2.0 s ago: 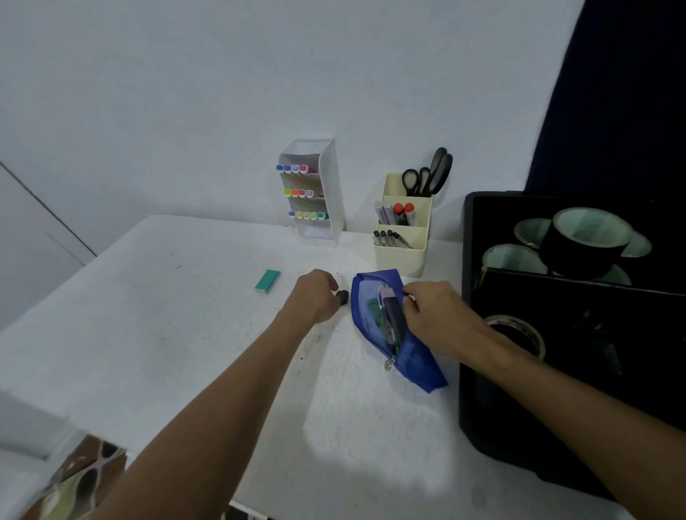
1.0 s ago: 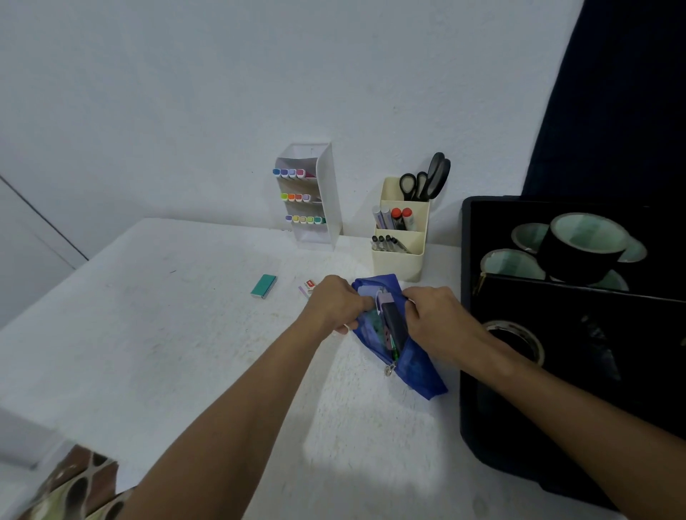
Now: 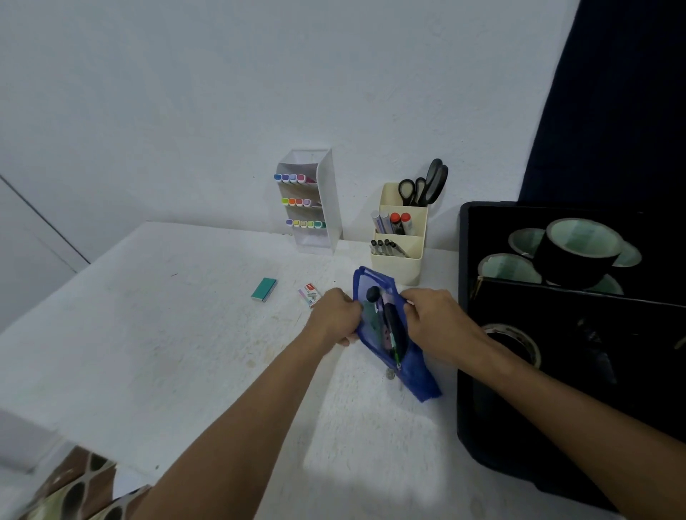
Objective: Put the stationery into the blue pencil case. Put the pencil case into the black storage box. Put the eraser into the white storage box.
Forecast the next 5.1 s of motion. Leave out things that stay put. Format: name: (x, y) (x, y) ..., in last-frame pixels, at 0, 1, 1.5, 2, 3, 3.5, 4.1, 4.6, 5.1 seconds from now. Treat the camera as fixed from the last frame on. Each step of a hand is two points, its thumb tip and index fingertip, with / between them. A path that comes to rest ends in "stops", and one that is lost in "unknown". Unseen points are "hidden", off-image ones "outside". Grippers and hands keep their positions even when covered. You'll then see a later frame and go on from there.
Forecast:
blue pencil case: (393, 335) (364, 304) (368, 308) (377, 296) (486, 302) (606, 393) (582, 407) (581, 400) (577, 408)
left hand: (354, 308)/(360, 317) (338, 272)/(333, 268) (399, 262)/(396, 269) (379, 241)/(374, 254) (414, 276)/(414, 285) (528, 377)/(531, 369) (513, 404)/(513, 390) (575, 456)/(549, 398) (493, 309)/(490, 287)
right hand: (407, 298)/(403, 309) (379, 306)/(391, 264) (387, 285)/(405, 253) (395, 274)/(400, 264) (537, 270)/(534, 274) (680, 341)/(657, 316) (647, 370)/(653, 347) (579, 404)/(616, 362) (530, 322)/(540, 289)

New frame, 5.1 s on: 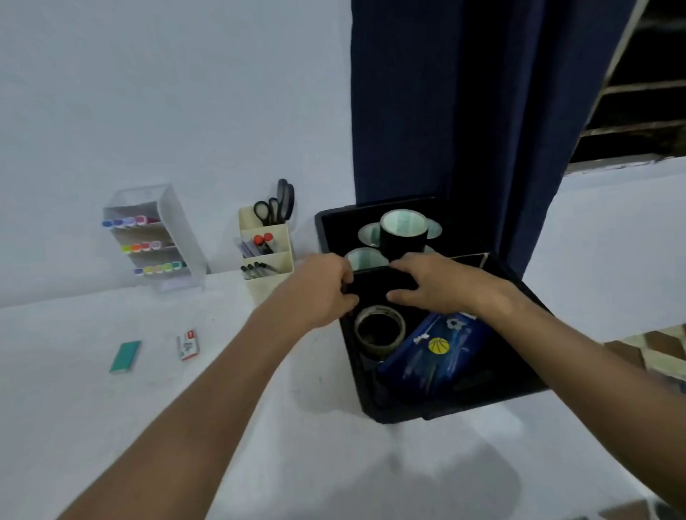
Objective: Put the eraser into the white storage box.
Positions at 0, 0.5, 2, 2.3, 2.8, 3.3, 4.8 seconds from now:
teal eraser: (125, 356) (125, 356) (135, 364) (131, 365) (149, 304) (164, 287) hidden
white and red eraser: (188, 344) (188, 344) (188, 346) (180, 347) (171, 299) (176, 284) hidden
left hand: (357, 294)/(351, 277) (120, 330)/(125, 308) (137, 383)/(134, 334) (147, 377)/(116, 354) (152, 309)/(140, 300) (161, 283)/(163, 285) (175, 250)/(110, 233)
right hand: (384, 295)/(385, 267) (148, 347)/(146, 314) (175, 366)/(190, 319) (161, 370)/(189, 331) (167, 308)/(183, 290) (172, 288)/(180, 284) (275, 224)/(284, 214)

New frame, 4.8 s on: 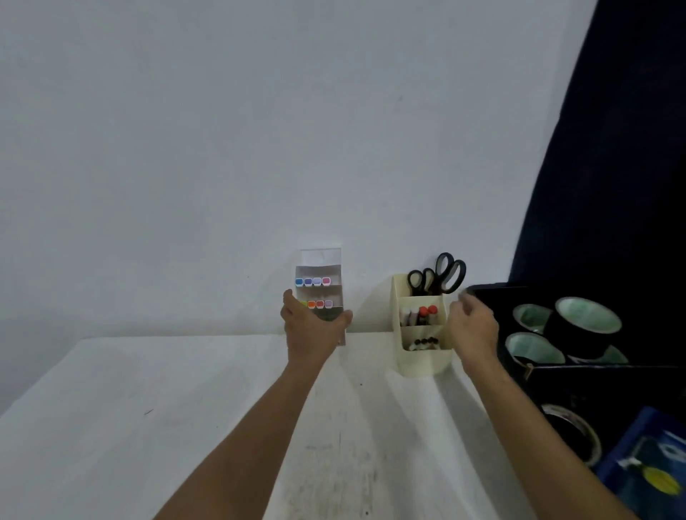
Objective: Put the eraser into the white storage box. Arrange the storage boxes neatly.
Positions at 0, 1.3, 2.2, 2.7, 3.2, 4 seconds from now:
translucent white marker organizer: (320, 294) (343, 293) (367, 315) stops
cream organizer with scissors and pens: (420, 326) (393, 325) (409, 339) stops
black storage box: (595, 391) (595, 391) (571, 397) (549, 394) (509, 389) (502, 390)
left hand: (353, 314)/(296, 289) (372, 307)/(333, 297) (642, 467)/(577, 415) (565, 491)/(542, 454) (496, 482)/(477, 436) (487, 475)/(463, 438)
right hand: (459, 304)/(460, 292) (418, 323)/(415, 309) outside outside outside outside

